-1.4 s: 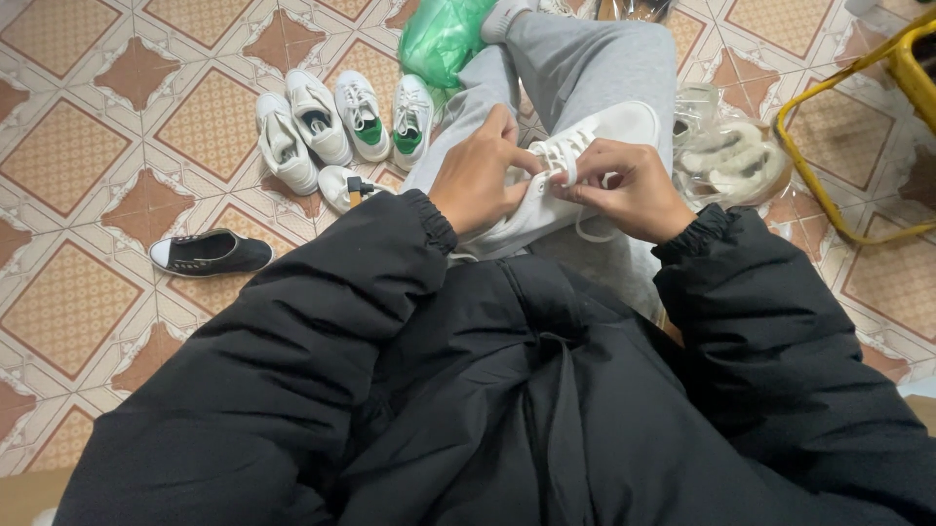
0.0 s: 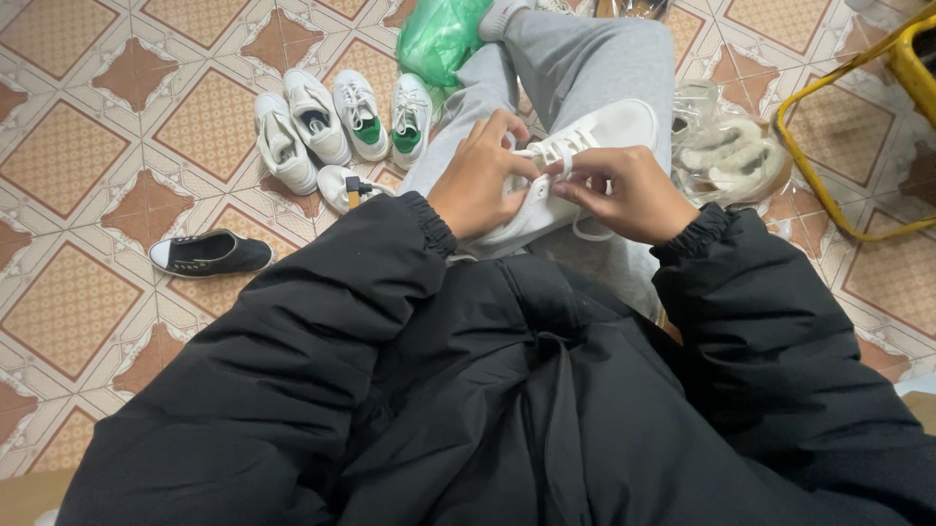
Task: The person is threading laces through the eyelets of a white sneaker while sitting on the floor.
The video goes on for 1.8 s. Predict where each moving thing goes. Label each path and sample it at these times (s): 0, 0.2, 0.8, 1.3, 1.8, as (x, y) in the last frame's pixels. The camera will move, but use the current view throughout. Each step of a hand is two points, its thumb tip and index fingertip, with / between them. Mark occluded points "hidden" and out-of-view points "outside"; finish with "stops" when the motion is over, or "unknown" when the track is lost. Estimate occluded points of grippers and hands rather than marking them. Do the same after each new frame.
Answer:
white shoelace: (553, 161) (549, 162) (528, 167) (554, 160) (538, 168)
left hand: (529, 191)/(535, 184) (527, 189)/(529, 189) (475, 151)/(472, 154) (535, 189)/(537, 178) (510, 163)/(510, 166)

